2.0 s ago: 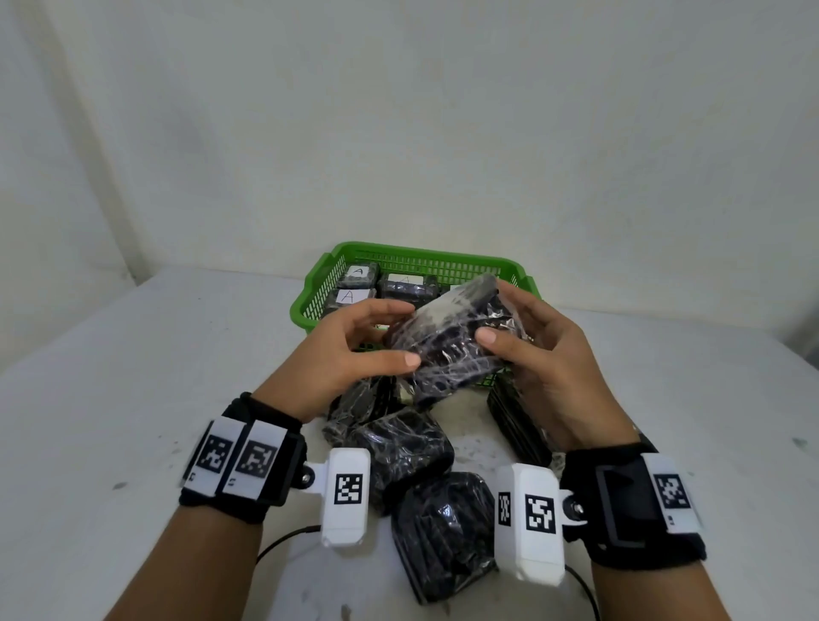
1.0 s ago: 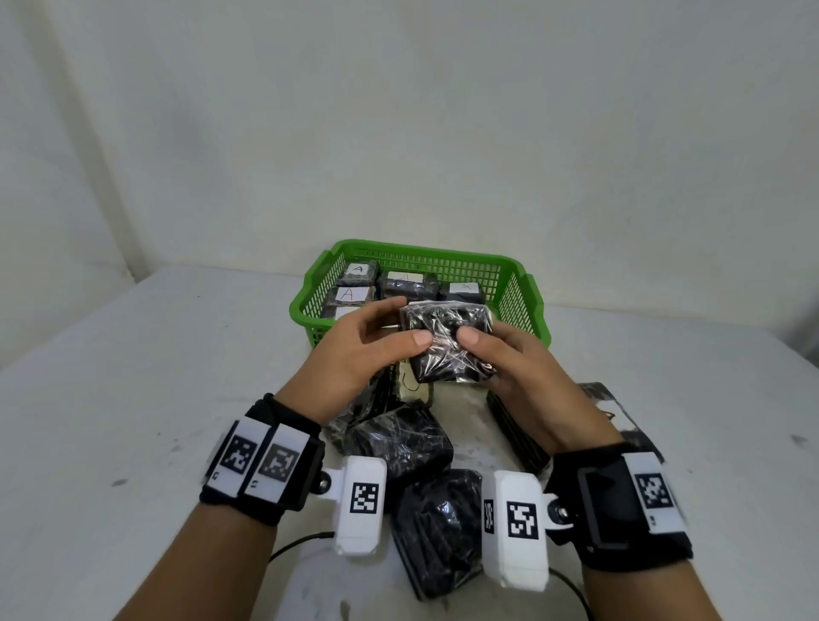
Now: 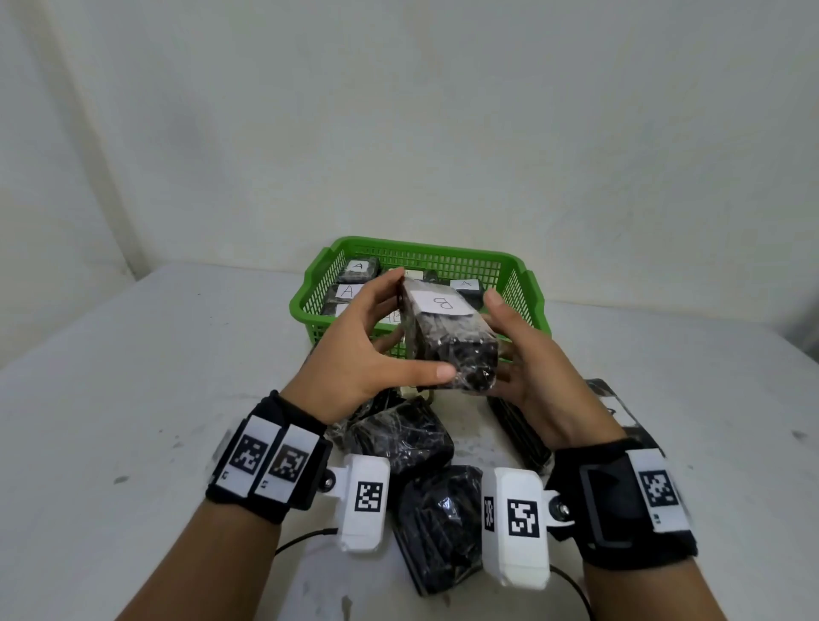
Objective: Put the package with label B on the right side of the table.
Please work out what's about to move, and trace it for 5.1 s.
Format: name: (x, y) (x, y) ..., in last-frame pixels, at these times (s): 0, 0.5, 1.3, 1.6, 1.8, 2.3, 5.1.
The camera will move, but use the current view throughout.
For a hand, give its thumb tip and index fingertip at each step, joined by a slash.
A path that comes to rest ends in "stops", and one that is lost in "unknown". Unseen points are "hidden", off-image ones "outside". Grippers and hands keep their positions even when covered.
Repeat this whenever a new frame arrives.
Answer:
bulky black wrapped package labeled B: (448, 337) (438, 352) (455, 325) (444, 336) (442, 335) (446, 323) (727, 372)
left hand: (450, 372)/(406, 271) (441, 361)/(424, 277) (444, 327)/(424, 288) (435, 338)/(417, 286) (439, 331)/(417, 288) (439, 319)/(426, 302) unknown
right hand: (487, 302)/(448, 317) (467, 305)/(460, 297) (453, 323)/(458, 301) (458, 322)/(458, 293) (451, 341)/(459, 295) (451, 324)/(448, 314) (756, 363)/(758, 375)

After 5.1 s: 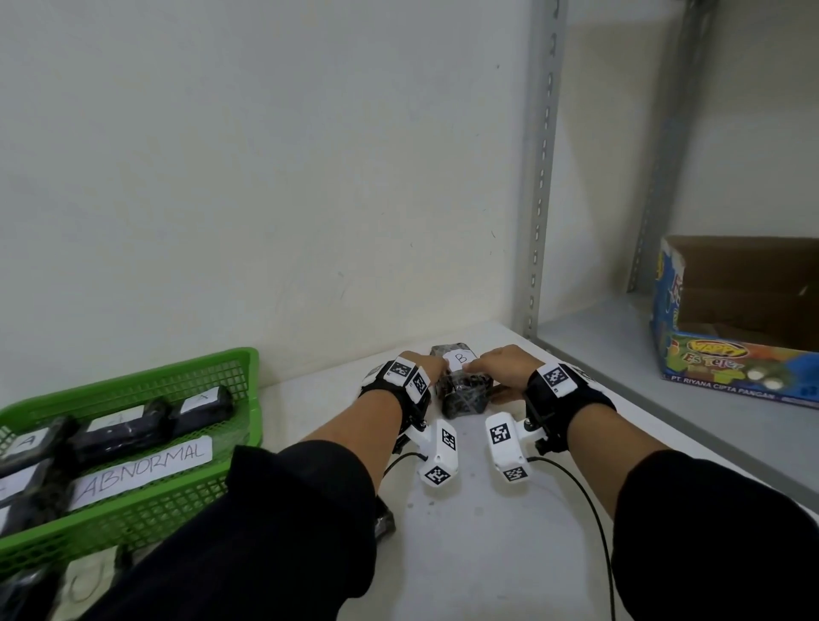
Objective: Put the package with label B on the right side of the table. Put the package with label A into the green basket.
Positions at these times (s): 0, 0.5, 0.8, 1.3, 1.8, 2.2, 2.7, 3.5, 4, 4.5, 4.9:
right hand: (463, 370)/(474, 377) (432, 341)/(462, 312) (330, 356)/(370, 304) outside/(76, 379) outside outside outside outside outside outside outside

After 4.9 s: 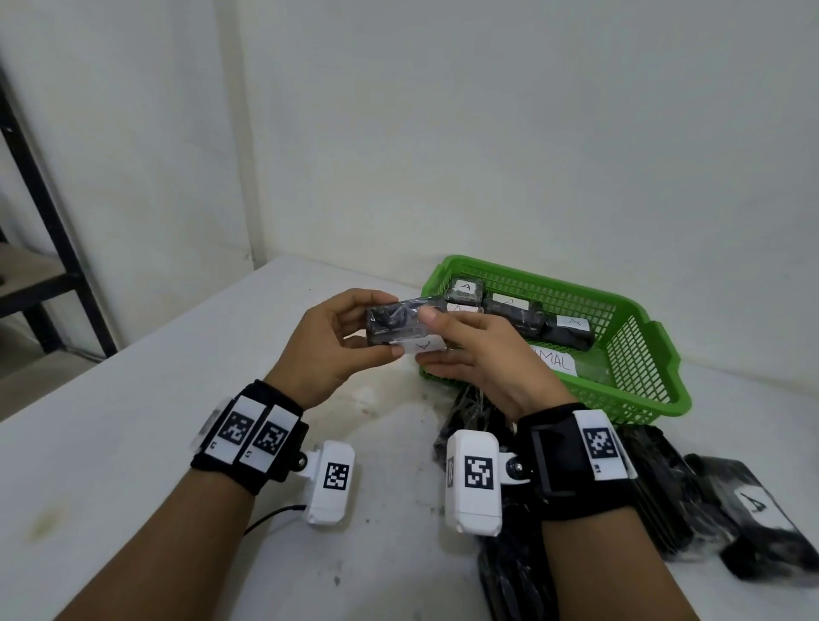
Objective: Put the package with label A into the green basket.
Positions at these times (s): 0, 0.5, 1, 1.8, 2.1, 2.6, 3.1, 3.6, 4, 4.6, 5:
small black wrapped package labeled A: (406, 325) (419, 346) (419, 340) (418, 327) (417, 331) (416, 330) (416, 329) (424, 323) (417, 334) (427, 344) (423, 338)
left hand: (401, 356)/(394, 309) (413, 373)/(412, 324) (412, 371)/(410, 318) (401, 350)/(399, 305) (404, 355)/(403, 308) (401, 352)/(400, 303) (398, 352)/(399, 305) (409, 358)/(400, 285) (409, 351)/(402, 292) (418, 371)/(421, 320) (414, 366)/(416, 316)
right hand: (414, 320)/(418, 321) (405, 345)/(412, 333) (417, 336)/(423, 326) (416, 338)/(421, 312) (430, 329)/(425, 326) (412, 342)/(413, 324) (427, 325)/(423, 323) (434, 322)/(438, 308) (437, 317)/(422, 318) (419, 346)/(425, 325) (441, 343)/(434, 315)

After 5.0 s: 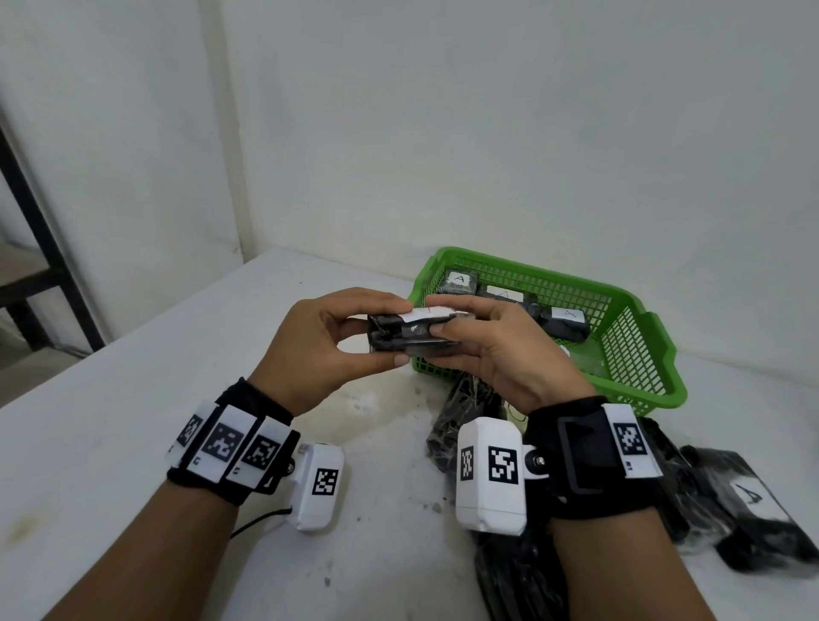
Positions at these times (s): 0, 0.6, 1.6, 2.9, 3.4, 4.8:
small black wrapped package labeled A: (415, 332) (403, 309) (413, 327) (411, 315) (411, 328) (405, 329)
left hand: (404, 360)/(407, 309) (400, 347)/(394, 291) (411, 361)/(404, 299) (413, 367)/(396, 269) (405, 366)/(402, 290) (403, 348)/(401, 302)
right hand: (433, 336)/(425, 308) (425, 327)/(424, 300) (404, 316)/(403, 316) (416, 321)/(416, 297) (414, 299)/(401, 314) (418, 296)/(396, 317)

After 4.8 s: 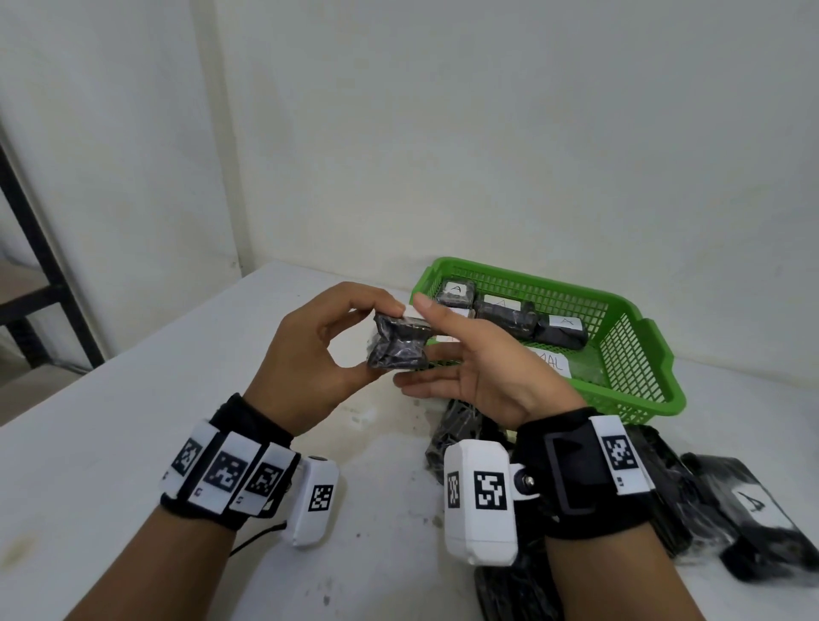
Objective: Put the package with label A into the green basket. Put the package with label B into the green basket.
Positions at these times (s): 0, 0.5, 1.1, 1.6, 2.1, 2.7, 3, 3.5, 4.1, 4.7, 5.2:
small black wrapped package labeled A: (401, 342) (410, 340) (457, 294) (532, 290) (511, 312) (499, 329) (496, 329) (502, 332) stops
squarish black wrapped package: (517, 592) (517, 592) (517, 592) (517, 592) (517, 592) (517, 592) (517, 592) (517, 592) (517, 592) (517, 592) (524, 569)
left hand: (399, 361)/(397, 316) (378, 365)/(398, 293) (449, 271)/(442, 259) (440, 263)/(426, 265) (430, 287)/(421, 282) (423, 293)/(414, 287) (423, 295)/(413, 291) (440, 271)/(435, 273) (515, 355)/(509, 306) (606, 615)/(575, 480) outside/(554, 541)
right hand: (413, 309)/(392, 329) (422, 340)/(408, 316) (468, 293)/(460, 300) (538, 288)/(543, 287) (521, 313)/(528, 316) (506, 318)/(518, 323) (510, 323)/(519, 326) (526, 282)/(538, 295) (550, 378)/(572, 310) (580, 545)/(598, 431) outside/(556, 519)

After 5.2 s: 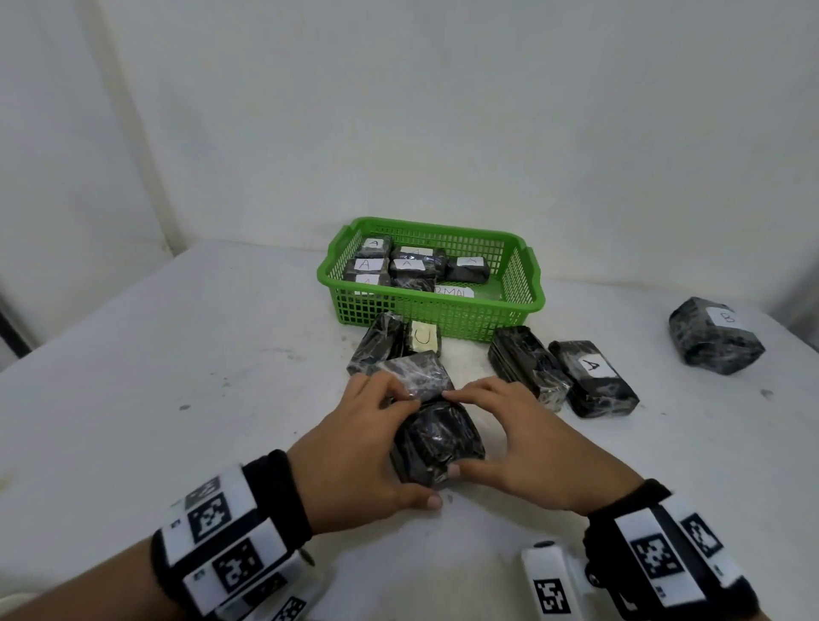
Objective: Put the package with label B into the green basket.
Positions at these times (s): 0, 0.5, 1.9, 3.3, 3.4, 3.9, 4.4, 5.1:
squarish black wrapped package: (435, 443) (443, 439) (476, 300) (479, 314) (472, 318) stops
left hand: (450, 505)/(434, 399) (439, 485)/(435, 403) (471, 297)/(465, 289) (468, 311)/(467, 288) (459, 308)/(459, 295) (465, 310)/(458, 294) (454, 331)/(453, 285) (471, 313)/(458, 279)
right hand: (444, 469)/(439, 388) (450, 469)/(440, 400) (487, 292)/(477, 294) (485, 316)/(489, 293) (476, 313)/(484, 292) (478, 328)/(484, 303) (470, 318)/(483, 289) (480, 316)/(487, 291)

